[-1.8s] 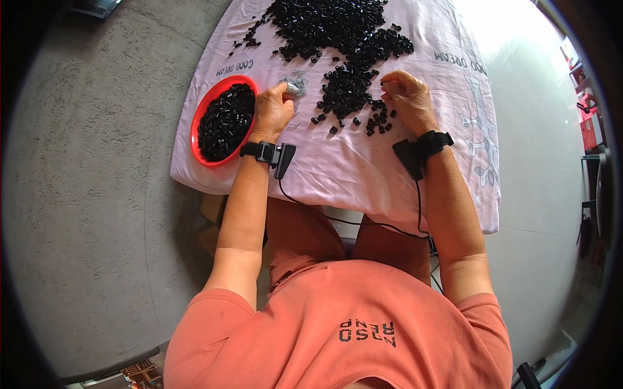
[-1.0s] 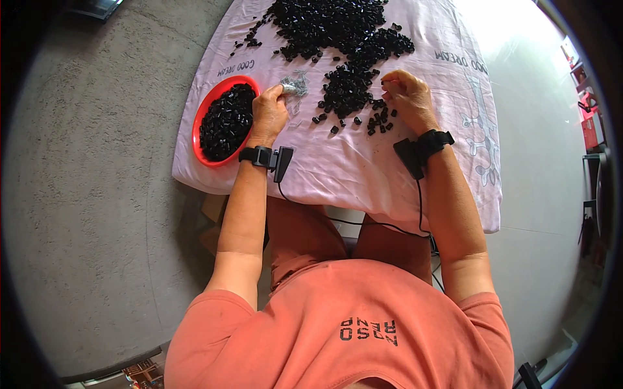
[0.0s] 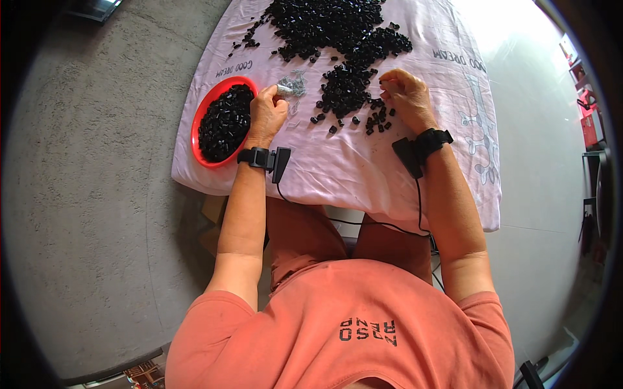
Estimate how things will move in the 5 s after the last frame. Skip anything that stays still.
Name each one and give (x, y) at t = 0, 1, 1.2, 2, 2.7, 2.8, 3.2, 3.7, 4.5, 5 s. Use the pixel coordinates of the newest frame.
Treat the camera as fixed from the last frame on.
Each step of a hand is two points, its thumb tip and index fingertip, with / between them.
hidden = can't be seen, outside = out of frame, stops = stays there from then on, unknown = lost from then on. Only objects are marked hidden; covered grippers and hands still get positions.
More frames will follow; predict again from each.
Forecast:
left hand: (277, 100)/(282, 94) (285, 100)/(285, 94) (284, 98)/(286, 93) (283, 98)/(290, 90) (285, 96)/(296, 90) (284, 94)/(295, 88) (277, 99)/(287, 94) (279, 135)/(280, 126) (287, 141)/(287, 130) (288, 147)/(288, 139)

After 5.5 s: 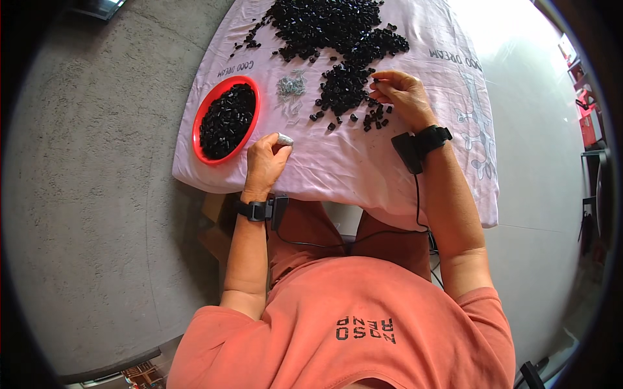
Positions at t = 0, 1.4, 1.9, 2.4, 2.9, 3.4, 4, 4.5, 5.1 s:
small black plastic clip piece: (375, 81) (366, 84) (355, 95) (355, 96) (355, 95) (356, 96) (358, 95) stops
small metal wire spring: hidden (311, 110) (350, 92) (352, 94) (354, 94) (355, 95) (357, 94) (356, 94) hidden
left hand: (287, 146)/(286, 142) (303, 111)/(308, 104) (344, 90)/(344, 78) (346, 92)/(348, 80) (348, 92)/(353, 77) (351, 92)/(357, 76) (350, 91)/(355, 82) (351, 91)/(356, 80) (324, 122)/(326, 117)
right hand: (378, 84)/(372, 77) (371, 84)/(365, 81) (363, 95)/(357, 93) (361, 97)/(355, 94) (360, 95)/(355, 93) (361, 95)/(358, 99) (363, 93)/(359, 98) (361, 94)/(359, 99) (364, 89)/(361, 95)

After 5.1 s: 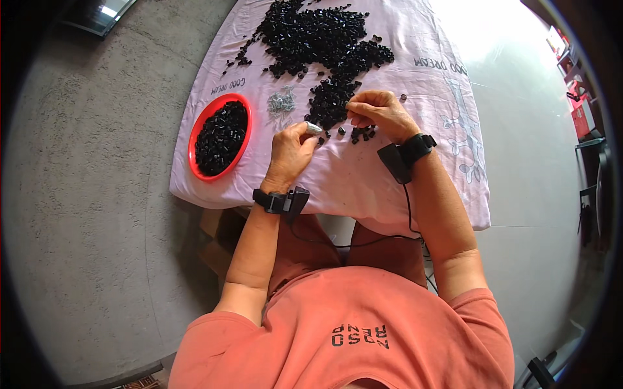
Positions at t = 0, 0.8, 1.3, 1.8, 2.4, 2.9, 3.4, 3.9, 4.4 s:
small black plastic clip piece: (347, 106) (348, 105) (346, 107) (341, 116) (340, 116) (362, 90) stops
left hand: (313, 137)/(315, 132) (308, 136)/(309, 132) (320, 145)/(317, 142) (323, 122)/(326, 119) (325, 113)/(326, 110) (336, 124)/(340, 122) (354, 127)/(348, 126) (347, 124)/(344, 124) (353, 126)/(347, 123)
right hand: (350, 103)/(347, 108) (352, 102)/(349, 106) (349, 105)/(347, 110) (344, 112)/(342, 117) (344, 115)/(342, 119) (368, 88)/(362, 90) stops

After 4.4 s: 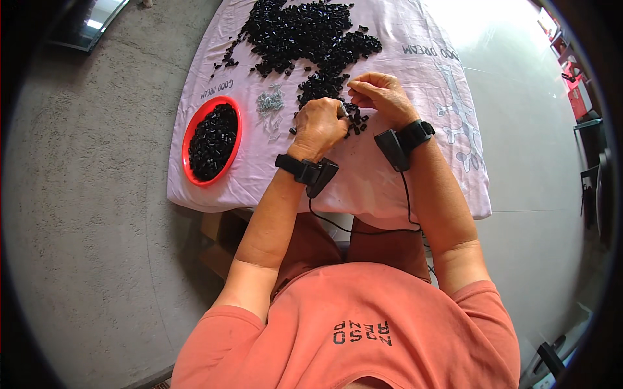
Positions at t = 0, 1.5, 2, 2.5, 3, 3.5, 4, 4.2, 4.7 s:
small black plastic clip piece: (348, 85) (346, 84) (347, 85) (344, 89) (331, 103) stops
small black plastic clip piece: hidden hidden hidden (287, 115) (317, 102) (327, 97) stops
left hand: (344, 119)/(338, 116) (333, 116)/(331, 117) (271, 120)/(270, 125) (284, 110)/(290, 108) (312, 93)/(318, 94) (326, 91)/(329, 93) (325, 99)/(329, 95) stops
right hand: (352, 82)/(348, 85) (351, 82)/(347, 85) (352, 83)/(348, 86) (347, 88)/(344, 93) (335, 101)/(333, 106) (334, 101)/(331, 105) stops

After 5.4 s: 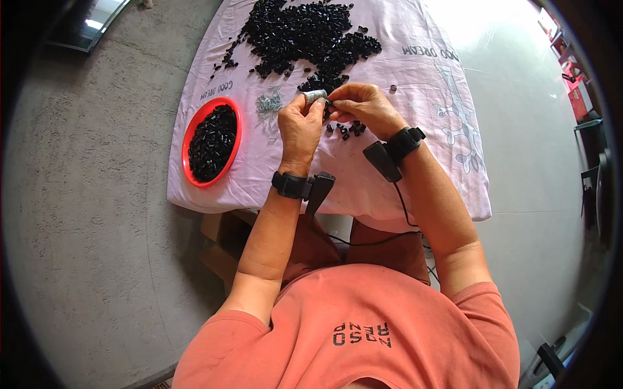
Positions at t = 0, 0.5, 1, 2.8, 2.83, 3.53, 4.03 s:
left hand: (322, 100)/(324, 100) (324, 99)/(326, 98) (325, 99)/(325, 96) (321, 98)/(324, 96) (322, 98)/(324, 97) (333, 109)/(329, 96) (331, 107)/(328, 95)

